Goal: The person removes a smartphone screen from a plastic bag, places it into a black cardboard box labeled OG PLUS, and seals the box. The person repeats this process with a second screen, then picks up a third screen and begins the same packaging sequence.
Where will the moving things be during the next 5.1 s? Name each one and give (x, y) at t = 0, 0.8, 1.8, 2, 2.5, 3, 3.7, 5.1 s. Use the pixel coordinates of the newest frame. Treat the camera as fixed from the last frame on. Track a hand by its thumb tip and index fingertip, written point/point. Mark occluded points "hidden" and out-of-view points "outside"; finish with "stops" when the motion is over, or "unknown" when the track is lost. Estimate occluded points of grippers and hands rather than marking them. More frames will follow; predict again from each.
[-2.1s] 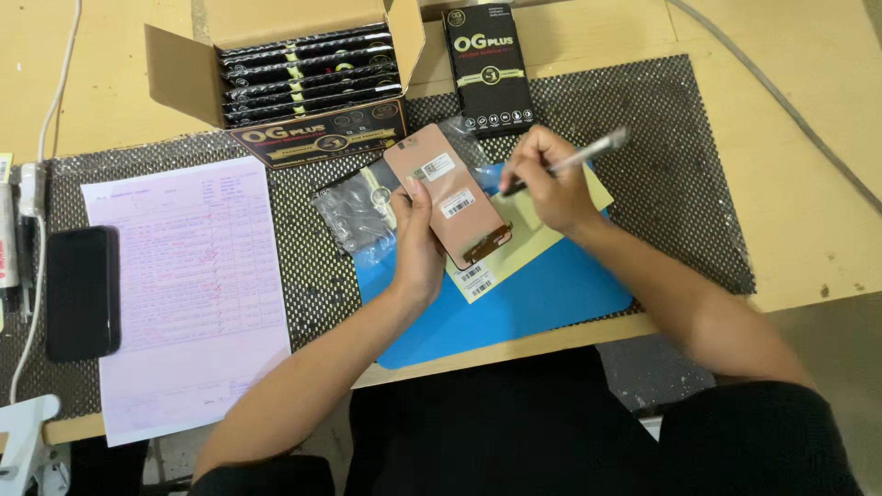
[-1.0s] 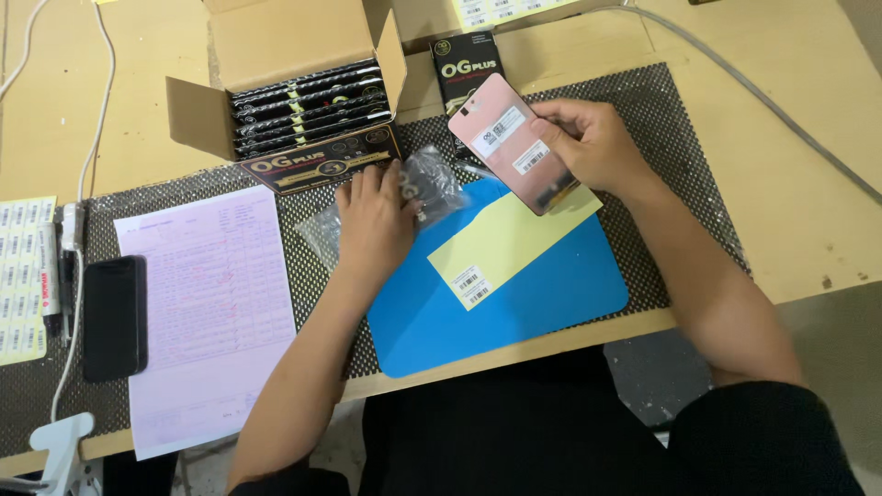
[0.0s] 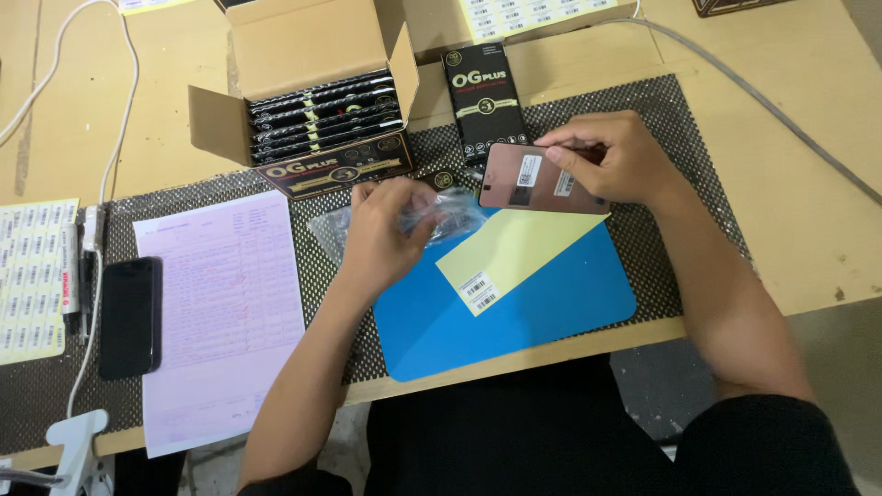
phone screen with pink back: (544, 180) (503, 241) (482, 214) (472, 220) (445, 228) (437, 233) (427, 229) (483, 184)
clear plastic bag: (397, 223) (423, 269) (418, 252) (426, 244) (425, 240) (423, 239) (417, 234) (479, 181)
left hand: (440, 221)/(433, 201) (470, 257)/(468, 229) (469, 243)/(453, 192) (458, 221)/(457, 197) (465, 226)/(455, 188) (460, 222)/(459, 207) (442, 214)/(442, 202) (434, 197)/(431, 177)
right hand: (550, 147)/(540, 146) (508, 217)/(506, 208) (525, 192)/(506, 157) (513, 198)/(496, 163) (497, 217)/(483, 178) (495, 231)/(489, 209) (507, 235)/(481, 217) (568, 150)/(577, 147)

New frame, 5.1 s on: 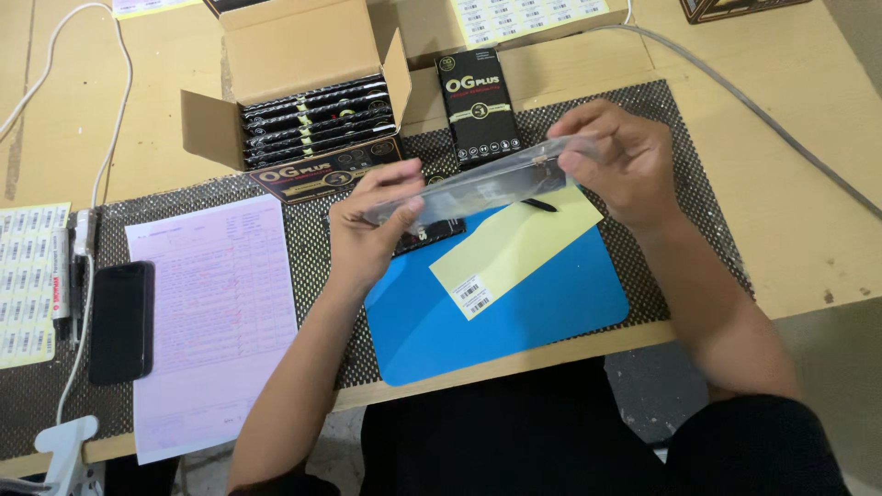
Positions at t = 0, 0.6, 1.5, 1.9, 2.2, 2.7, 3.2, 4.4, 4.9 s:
phone screen with pink back: (475, 189) (491, 187) (468, 186) (465, 189) (468, 192) (471, 183) (428, 306) (451, 196) (462, 200)
clear plastic bag: (471, 186) (491, 181) (468, 180) (467, 181) (468, 183) (472, 185) (415, 310) (441, 184) (448, 192)
left hand: (427, 202)/(424, 182) (422, 201)/(430, 176) (398, 176)/(407, 156) (395, 174)/(402, 162) (393, 177)/(401, 169) (383, 177)/(377, 157) (434, 208)/(436, 205) (390, 191)/(399, 167) (376, 190)/(388, 164)
right hand: (559, 155)/(569, 152) (568, 139)/(563, 132) (559, 133)/(551, 135) (563, 136)/(555, 144) (562, 130)/(553, 136) (554, 199)/(539, 156) (466, 236)/(447, 185) (516, 159)/(504, 142) (539, 153)/(532, 136)

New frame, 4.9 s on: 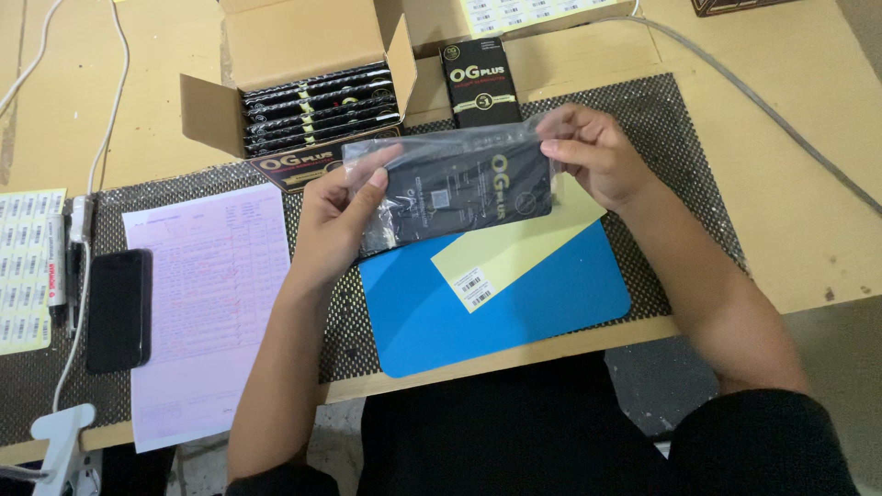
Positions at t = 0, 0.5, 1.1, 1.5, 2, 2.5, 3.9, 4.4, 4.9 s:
phone screen with pink back: (466, 192) (473, 190) (485, 201) (493, 227) (479, 204) (466, 198) (458, 202) (462, 205) (455, 196)
clear plastic bag: (452, 183) (463, 188) (471, 199) (484, 223) (471, 204) (461, 191) (445, 203) (451, 202) (445, 192)
left hand: (380, 179)/(392, 153) (388, 178)/(395, 146) (388, 184)/(400, 176) (412, 198)/(428, 207) (403, 190)/(410, 163) (391, 169)/(405, 178) (374, 183)/(377, 154) (363, 182)/(372, 191) (358, 182)/(365, 193)
right hand: (544, 145)/(538, 128) (549, 143)/(546, 127) (560, 153)/(552, 168) (545, 188)/(551, 200) (536, 203)/(509, 148) (537, 168)/(533, 150) (538, 164)/(531, 154) (546, 177)/(539, 168) (544, 168)/(536, 160)

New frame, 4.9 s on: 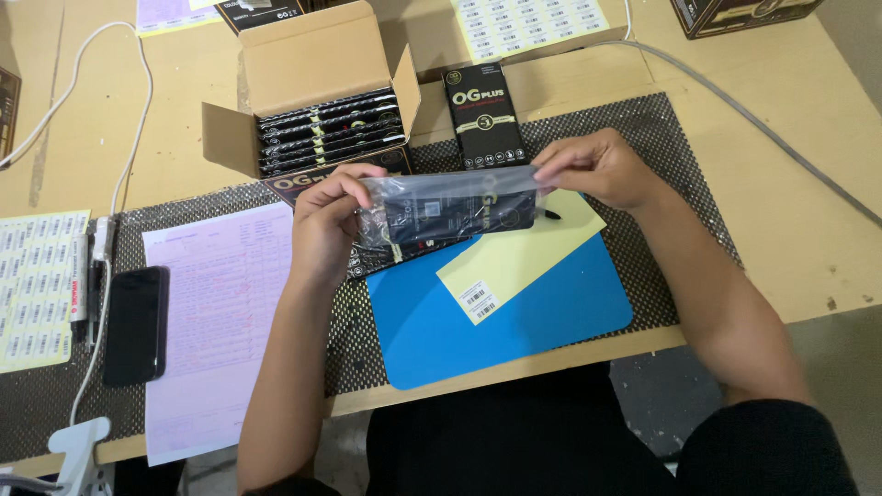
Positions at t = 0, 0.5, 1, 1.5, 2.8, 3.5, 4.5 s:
phone screen with pink back: (459, 211) (455, 201) (450, 219) (438, 218) (480, 214) (503, 232) (474, 249)
clear plastic bag: (449, 207) (445, 201) (443, 216) (436, 216) (479, 217) (503, 232) (472, 252)
left hand: (366, 199)/(373, 209) (359, 203)/(377, 202) (341, 189)/(355, 162) (382, 186)/(373, 178) (508, 273)/(478, 228) (505, 278)/(503, 236) (457, 227)/(459, 218)
right hand: (544, 183)/(536, 176) (527, 186)/(532, 172) (516, 222)/(499, 201) (511, 219)/(493, 196) (504, 201)/(505, 199) (524, 162)/(509, 145) (510, 218)/(475, 212)

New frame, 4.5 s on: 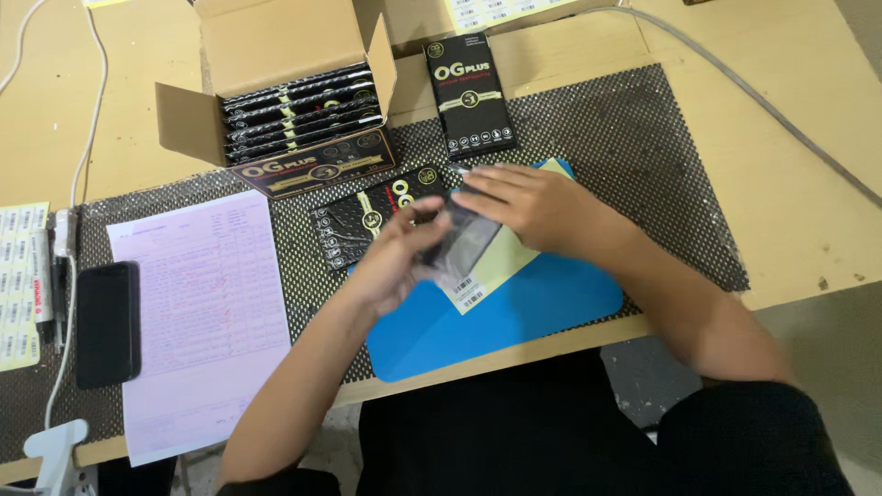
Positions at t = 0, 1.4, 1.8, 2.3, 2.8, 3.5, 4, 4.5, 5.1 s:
phone screen with pink back: (462, 237) (551, 124) (495, 132) (485, 159) hidden hidden hidden hidden hidden
clear plastic bag: (459, 240) (555, 121) (500, 128) (490, 153) hidden hidden hidden hidden hidden
black OG PLUS sleeve: (376, 216) (435, 215) (415, 203) (422, 205) (419, 203) (294, 131) (296, 113) (311, 116) (298, 121)
black OG PLUS sleeve: (469, 92) (469, 92) (469, 92) (469, 92) (469, 92) (469, 92) (469, 92) (469, 92) (501, 51)
left hand: (442, 215)/(445, 203) (492, 239)/(412, 166) (467, 217)/(382, 158) (472, 227)/(400, 157) (472, 229)/(394, 151) (240, 150)/(244, 125) (272, 123)/(281, 90) (354, 143)/(327, 121) (400, 183)/(375, 131)
right hand: (498, 203)/(462, 198) (515, 173)/(495, 146) (579, 115)/(617, 46) (533, 145)/(535, 113) (474, 200)/(472, 157) (472, 197)/(459, 181) (466, 211)/(453, 204) (502, 144)/(508, 119) (545, 117)/(561, 87)

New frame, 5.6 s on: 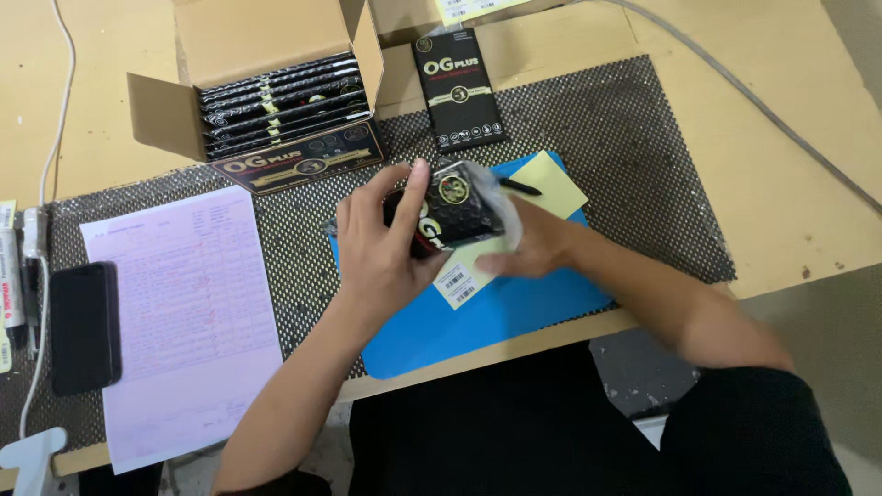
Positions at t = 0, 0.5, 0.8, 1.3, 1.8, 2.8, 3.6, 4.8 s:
black OG PLUS sleeve: (430, 218) (393, 191) (359, 221) (359, 221) (359, 221) (359, 221) (359, 221) hidden
clear plastic bag: (499, 204) (536, 117) (483, 150) (404, 193) (361, 133) (327, 222) (327, 222) hidden
black phone screen: hidden (531, 119) (479, 151) (430, 194) (511, 102) (453, 148) (420, 111) (394, 94)
clear OG PLUS protective film: hidden (531, 119) (479, 151) (430, 194) (511, 102) (453, 148) (416, 192) (425, 228)
left hand: (459, 234)/(426, 166) (430, 232)/(429, 161) (403, 202)/(417, 147) (339, 185)/(314, 156) (301, 158)/(240, 117) (407, 191)/(449, 195) (418, 197)/(393, 163) (389, 201)/(354, 150)
right hand: (442, 274)/(440, 198) (641, 52)/(596, 67) (595, 89)/(546, 85) (488, 155)/(491, 191) (606, 53)/(559, 101) (534, 113)/(526, 96) (453, 242)/(452, 254) (485, 254)/(489, 249)

